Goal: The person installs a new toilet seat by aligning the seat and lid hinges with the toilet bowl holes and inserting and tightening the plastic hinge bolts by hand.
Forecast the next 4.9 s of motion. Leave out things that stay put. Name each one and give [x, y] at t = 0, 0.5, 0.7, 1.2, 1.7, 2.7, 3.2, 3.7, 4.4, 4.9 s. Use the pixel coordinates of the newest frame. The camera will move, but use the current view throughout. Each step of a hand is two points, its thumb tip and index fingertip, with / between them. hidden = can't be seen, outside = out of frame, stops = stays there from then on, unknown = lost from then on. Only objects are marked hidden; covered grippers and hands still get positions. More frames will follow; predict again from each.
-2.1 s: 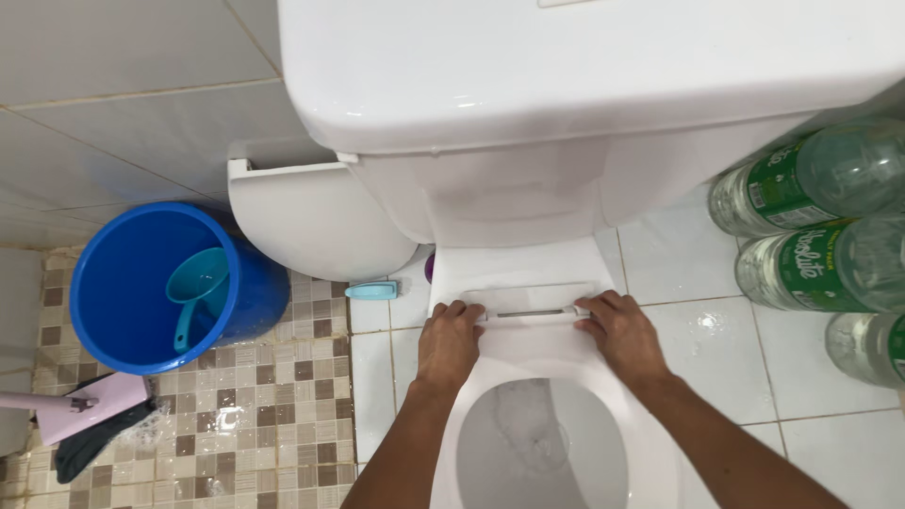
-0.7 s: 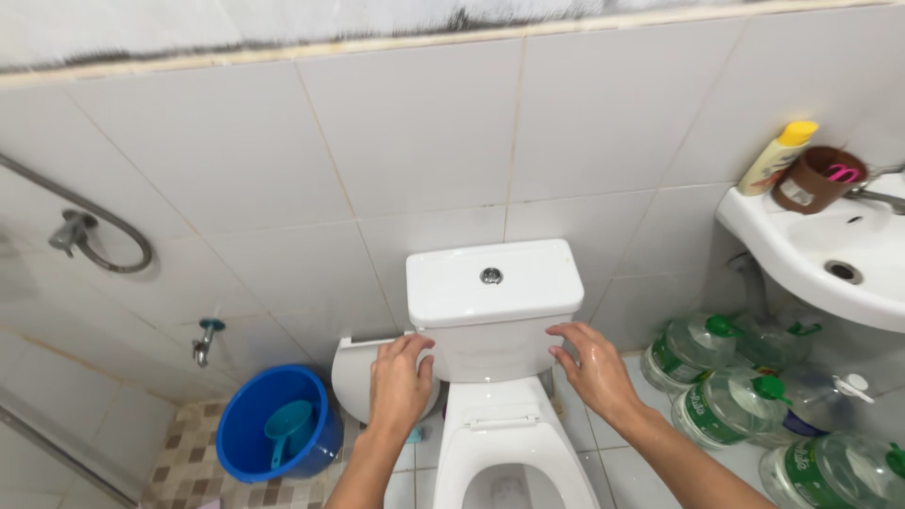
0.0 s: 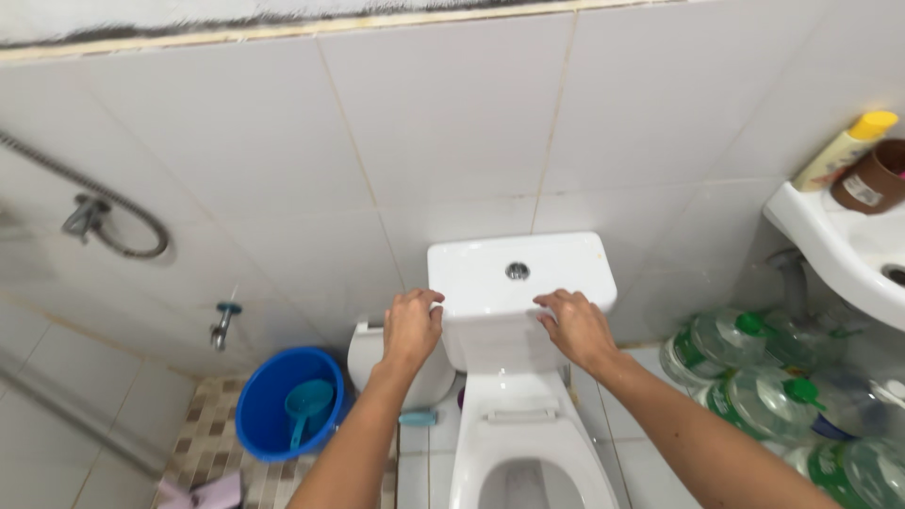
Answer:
white plastic hinge pin: hidden hidden [441, 250] [482, 292] [486, 396] [479, 401] [477, 400] [480, 398] [480, 399] hidden
white plastic hinge pin: hidden hidden hidden [537, 320] [581, 425] [543, 413] [538, 412] [541, 410] [550, 409] [551, 410]
left hand: [436, 310]/[439, 300] [469, 270]/[468, 258] [465, 264]/[469, 260] [482, 299]/[484, 291] [498, 395]/[499, 393] [475, 404]/[475, 402] [471, 401]/[471, 401] [474, 399]/[475, 398] [479, 398]/[481, 397] [515, 398]/[515, 399]
right hand: [541, 316]/[537, 302] [529, 292]/[525, 275] [526, 290]/[525, 283] [535, 309]/[535, 304] [584, 411]/[580, 410] [554, 405]/[553, 406] [552, 403]/[550, 404] [549, 401]/[555, 401] [544, 401]/[556, 407] [552, 402]/[554, 404]

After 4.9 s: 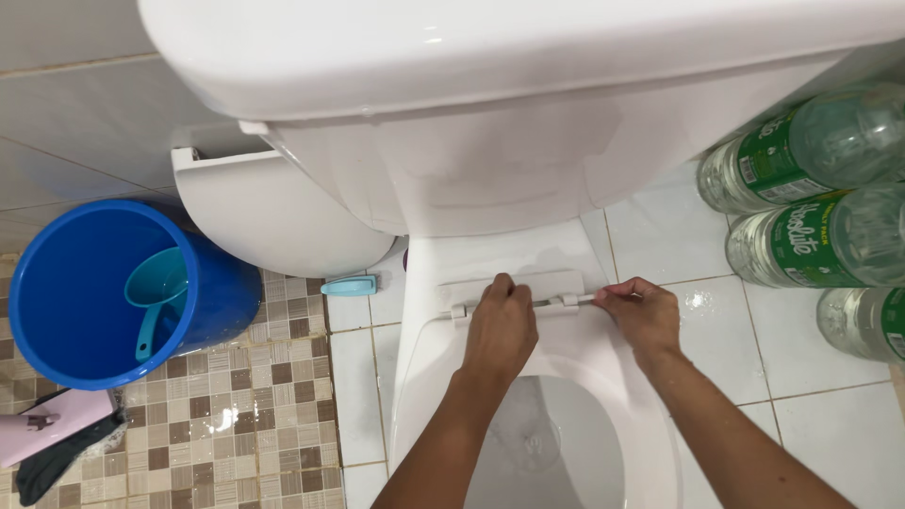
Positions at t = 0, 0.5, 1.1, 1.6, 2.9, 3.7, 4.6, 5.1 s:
left hand: [525, 302]/[525, 304] [528, 352]/[538, 337] [541, 318]/[532, 308] [540, 317]/[538, 311] [562, 309]/[549, 302] [513, 300]/[518, 302] [519, 306]/[526, 308] [517, 308]/[513, 306]
right hand: [599, 292]/[603, 295] [601, 292]/[605, 297] [604, 299]/[606, 299] [601, 297]/[604, 304] [558, 299]/[554, 301] [581, 323]/[584, 293] [584, 318]/[579, 293] [585, 323]/[586, 302]

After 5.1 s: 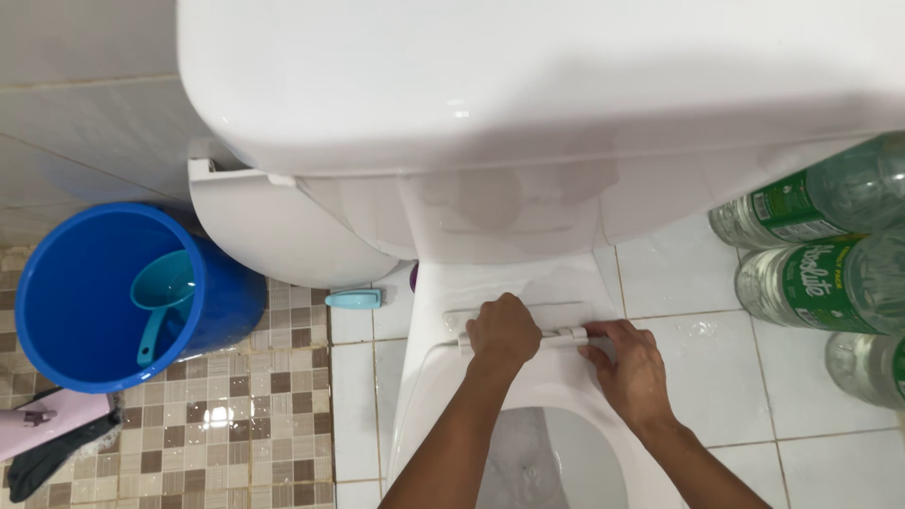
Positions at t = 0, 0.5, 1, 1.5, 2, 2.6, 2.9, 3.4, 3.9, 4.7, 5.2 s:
white toilet seat ring: [534, 438] [537, 439] [540, 441] [535, 445] [539, 447] [543, 448] [541, 449] [530, 444] [530, 447] [523, 459] [530, 465]
white plastic hinge pin: hidden hidden hidden hidden hidden hidden hidden hidden hidden [379, 409] [351, 417]
left hand: [520, 330]/[516, 327] [535, 332]/[534, 327] [548, 333]/[534, 329] [543, 325]/[530, 321] [548, 335]/[523, 330] [540, 327]/[525, 324] [539, 327]/[525, 317] [526, 325]/[518, 330] [494, 336]/[477, 326] [364, 422]/[364, 422] [340, 436]/[359, 436]
right hand: [587, 351]/[590, 330] [586, 348]/[589, 332] [588, 355]/[586, 317] [583, 350]/[597, 321] [583, 353]/[594, 325] [581, 349]/[603, 315] [582, 350]/[604, 321] [580, 350]/[599, 326] [579, 355]/[599, 332] [638, 416]/[671, 415] [647, 415]/[683, 433]

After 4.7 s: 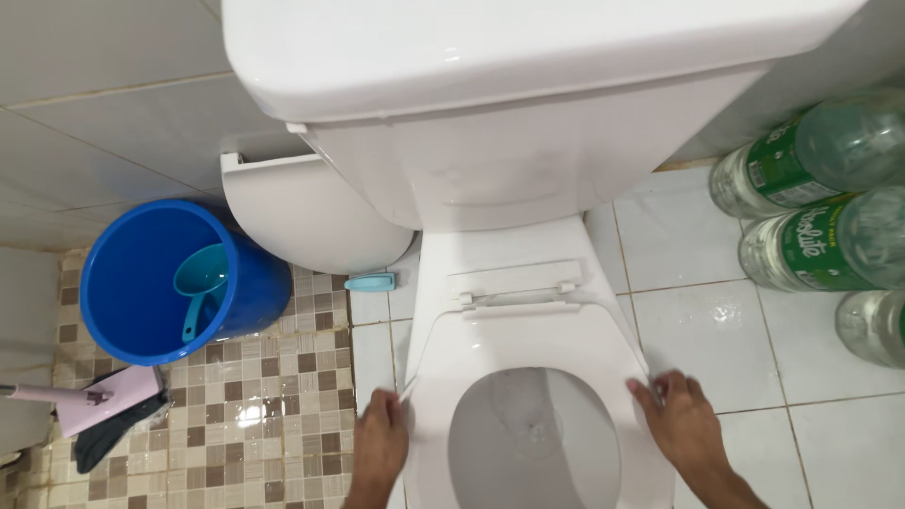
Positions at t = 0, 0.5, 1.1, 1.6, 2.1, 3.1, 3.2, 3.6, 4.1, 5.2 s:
white toilet seat ring: [534, 431] [541, 436] [558, 481] [532, 288] [535, 255] [581, 437] [588, 433] [608, 394] [671, 401] [633, 426]
white plastic hinge pin: [407, 389] [385, 394] [344, 405] hidden hidden [354, 367] [360, 360] [397, 337] [430, 316] [460, 314]
left hand: [395, 400]/[395, 401] [377, 409]/[392, 410] [346, 430]/[361, 429] [333, 326]/[318, 329] [330, 299]/[341, 308] [354, 389]/[380, 395] [360, 386]/[377, 381] [398, 322]/[398, 321] [420, 332]/[426, 333] [435, 323]/[442, 316]
right hand: [632, 386]/[663, 386] [640, 385]/[675, 402] [705, 354]/[682, 330] [719, 256]/[725, 273] [717, 230]/[711, 256] [724, 339]/[686, 334] [710, 340]/[681, 338] [689, 329]/[701, 334] [761, 344]/[759, 345] [728, 362]/[724, 362]

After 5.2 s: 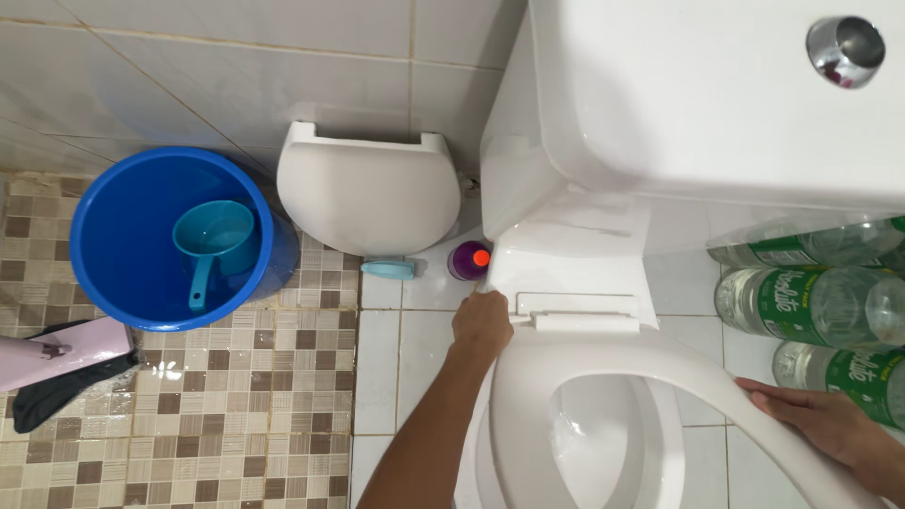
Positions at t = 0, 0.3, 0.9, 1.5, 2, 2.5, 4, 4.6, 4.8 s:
white toilet seat ring: [658, 438] [657, 450] [675, 499] [664, 488] [669, 478] [670, 479] [625, 471] [630, 472] [621, 468]
white plastic hinge pin: hidden hidden hidden hidden hidden hidden [721, 337] [751, 365] [722, 376]
left hand: [495, 324]/[499, 318] [505, 316]/[507, 315] [511, 314]/[509, 312] [514, 313]/[513, 317] [520, 317]/[519, 319] [516, 294]/[509, 295] [725, 350]/[719, 336] [763, 379]/[753, 357] [751, 386]/[746, 386]
right hand: [756, 399]/[744, 395] [756, 400]/[743, 396] [757, 400]/[742, 389] [753, 405]/[737, 394] [753, 404]/[735, 392] [753, 400]/[735, 389] [751, 396]/[733, 380] [753, 370]/[733, 375] [743, 372]/[731, 378]

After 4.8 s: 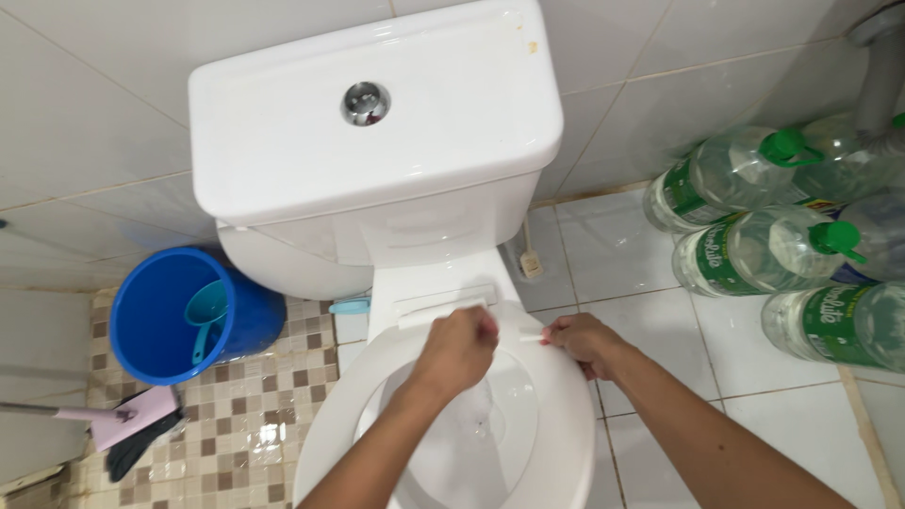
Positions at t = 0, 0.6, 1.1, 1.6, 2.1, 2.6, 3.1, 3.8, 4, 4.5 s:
white toilet seat ring: [447, 421] [442, 405] [466, 379] [469, 377] [458, 391] [455, 392] [462, 397] [460, 391] [468, 395] [472, 402]
white plastic hinge pin: [532, 338] [530, 337] [510, 292] [499, 303] stops
left hand: [485, 339]/[487, 340] [525, 337]/[534, 352] [527, 342]/[537, 363] [531, 341]/[541, 366] [532, 343]/[541, 365] [533, 342]/[541, 366] [536, 341]/[546, 366] [532, 342]/[544, 365] [538, 347]/[551, 371] [538, 359]/[540, 370]
right hand: [544, 331]/[544, 338] [542, 335]/[542, 341] [520, 293]/[518, 296] [508, 298]/[507, 298] [505, 303]/[505, 301] [508, 310]/[506, 310] [512, 306]/[511, 312] [491, 304]/[495, 306] [506, 305]/[503, 308] [501, 309]/[497, 303]

